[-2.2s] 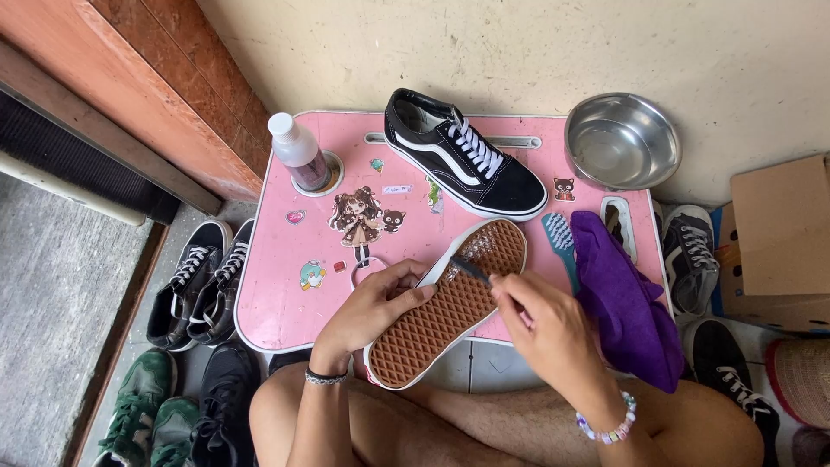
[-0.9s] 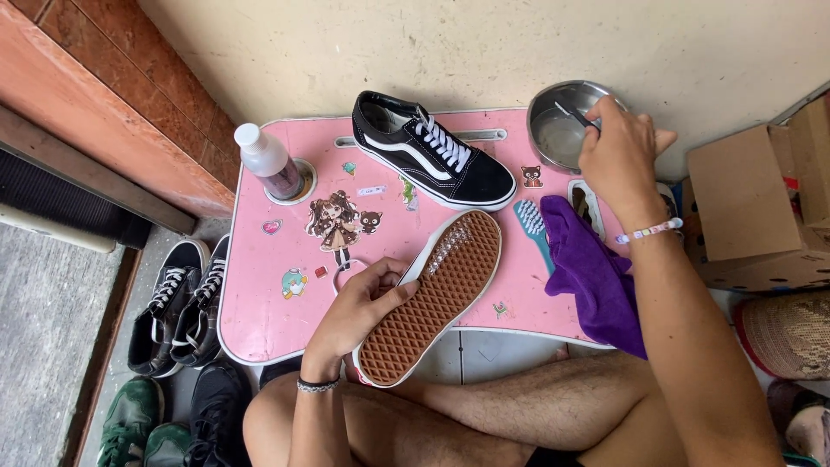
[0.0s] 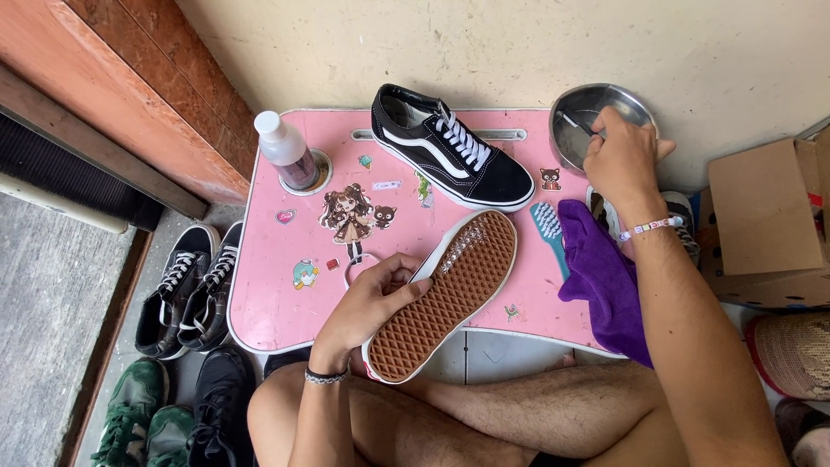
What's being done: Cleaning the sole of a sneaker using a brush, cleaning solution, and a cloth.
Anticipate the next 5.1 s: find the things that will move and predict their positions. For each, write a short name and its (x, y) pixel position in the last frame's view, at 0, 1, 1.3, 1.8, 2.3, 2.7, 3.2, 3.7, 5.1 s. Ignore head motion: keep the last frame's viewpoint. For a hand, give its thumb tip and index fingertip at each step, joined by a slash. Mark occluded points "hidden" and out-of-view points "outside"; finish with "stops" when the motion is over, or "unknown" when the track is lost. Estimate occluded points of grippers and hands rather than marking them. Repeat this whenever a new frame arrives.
black toothbrush: (586, 131) (582, 133) (581, 133) (588, 129) (614, 163) (608, 178) (605, 185) (503, 277) (516, 242)
right hand: (597, 141)/(594, 134) (594, 144)/(590, 140) (591, 144)/(588, 140) (600, 142)/(594, 136) (623, 180)/(622, 173) (615, 197)/(616, 183) (609, 203)/(620, 194) (517, 283)/(518, 279) (517, 248)/(528, 258)

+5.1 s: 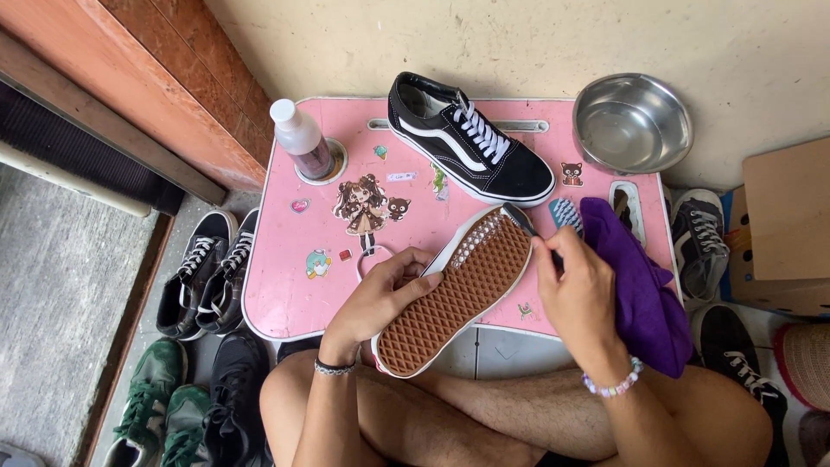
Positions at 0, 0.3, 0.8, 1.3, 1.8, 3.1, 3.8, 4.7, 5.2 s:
black toothbrush: (534, 236) (531, 242) (530, 234) (534, 235) (522, 241) (519, 247) (516, 253) (521, 245) (525, 240)
right hand: (536, 243)/(547, 254) (530, 248)/(541, 257) (529, 241)/(541, 252) (534, 239)/(544, 249) (524, 246)/(532, 254) (519, 250)/(531, 260) (517, 256)/(530, 265) (521, 250)/(536, 262) (525, 243)/(541, 254)

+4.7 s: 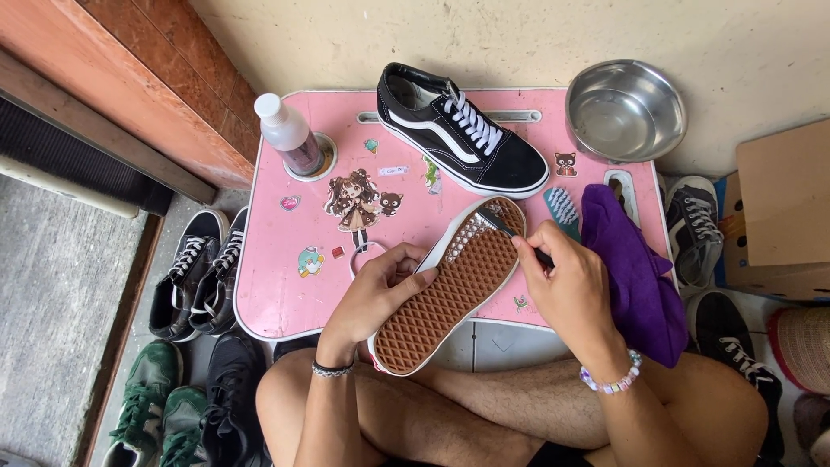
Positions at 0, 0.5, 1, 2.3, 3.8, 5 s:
black toothbrush: (515, 237) (519, 232) (531, 228) (531, 236) (528, 226) (544, 254)
right hand: (516, 243)/(531, 254) (520, 236)/(536, 247) (533, 234)/(546, 246) (531, 242)/(540, 254) (528, 235)/(543, 247) (552, 262)/(570, 279)

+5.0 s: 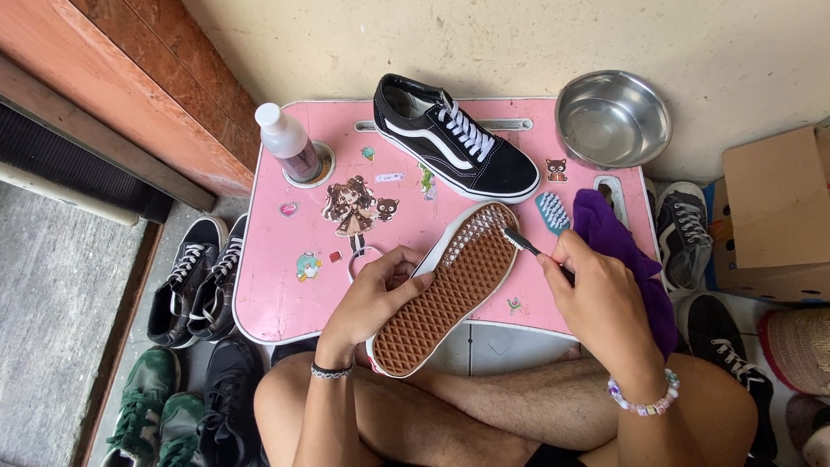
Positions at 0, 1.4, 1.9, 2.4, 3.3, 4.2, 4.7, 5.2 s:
black toothbrush: (537, 254) (539, 248) (538, 246) (541, 244) (541, 242) (521, 230) (530, 257) (505, 252)
right hand: (545, 262)/(562, 279) (544, 256)/(562, 273) (543, 255)/(560, 269) (544, 252)/(561, 265) (542, 253)/(559, 265) (521, 239)/(538, 248) (537, 265)/(552, 276) (508, 258)/(522, 267)

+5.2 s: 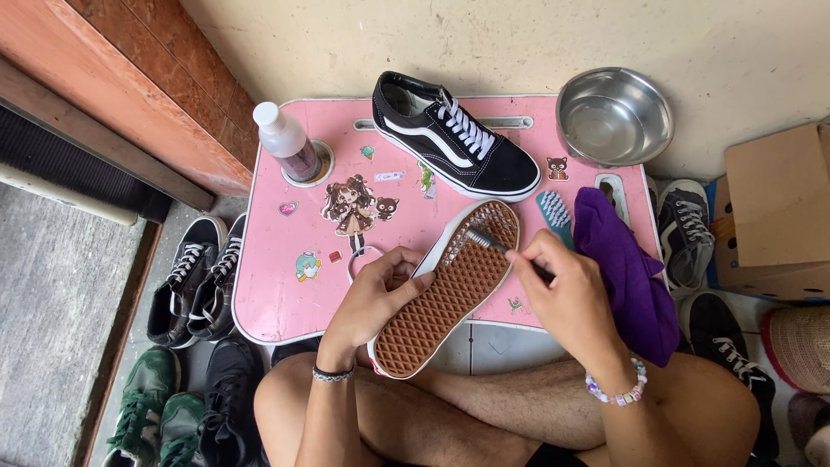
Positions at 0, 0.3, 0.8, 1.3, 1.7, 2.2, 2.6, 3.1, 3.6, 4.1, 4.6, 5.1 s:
black toothbrush: (507, 253) (492, 266) (496, 263) (494, 268) (497, 265) (490, 274) (502, 257) (492, 267) (513, 250) (508, 254) (496, 266) (508, 256)
right hand: (511, 259)/(525, 268) (497, 274)/(511, 287) (500, 270)/(509, 282) (499, 276)/(509, 285) (505, 273)/(513, 284) (496, 281)/(509, 289) (505, 263)/(519, 272) (496, 275)/(508, 278) (514, 255)/(525, 263) (508, 260)/(521, 266) (500, 272)/(512, 277) (507, 265)/(521, 268)

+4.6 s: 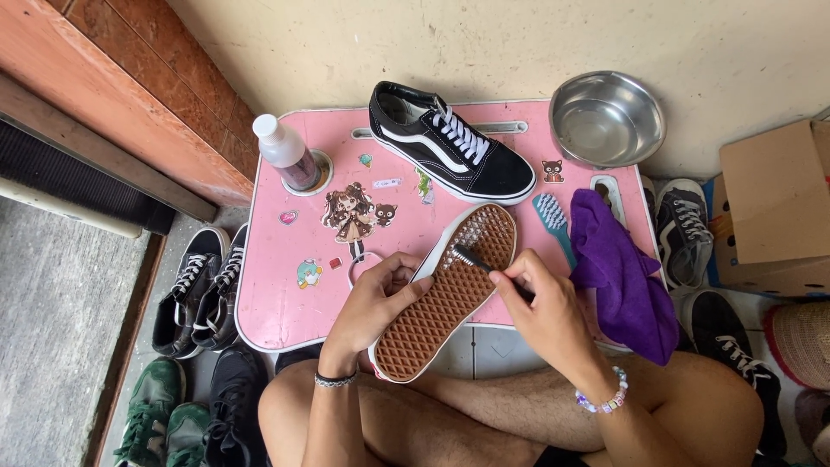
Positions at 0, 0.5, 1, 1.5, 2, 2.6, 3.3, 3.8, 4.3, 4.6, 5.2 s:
black toothbrush: (492, 271) (504, 261) (487, 279) (504, 261) (512, 265) (593, 111) (582, 119) (633, 139) (634, 174) (633, 177) (624, 180)
left hand: (428, 287)/(428, 277) (430, 286)/(429, 276) (430, 287)/(429, 277) (429, 287)/(428, 279) (431, 286)/(430, 277) (416, 307)/(421, 263) (437, 372)/(400, 296) (430, 359)/(391, 293) (430, 360)/(392, 299) (430, 363)/(396, 300) (432, 369)/(408, 302)
right hand: (496, 277)/(508, 282) (503, 269)/(516, 272) (496, 285)/(505, 286) (507, 272)/(523, 272) (520, 272)/(530, 271) (610, 128)/(612, 111) (604, 133)/(600, 125) (643, 160)/(646, 150) (640, 193)/(644, 186) (637, 200)/(642, 195) (626, 211)/(637, 200)

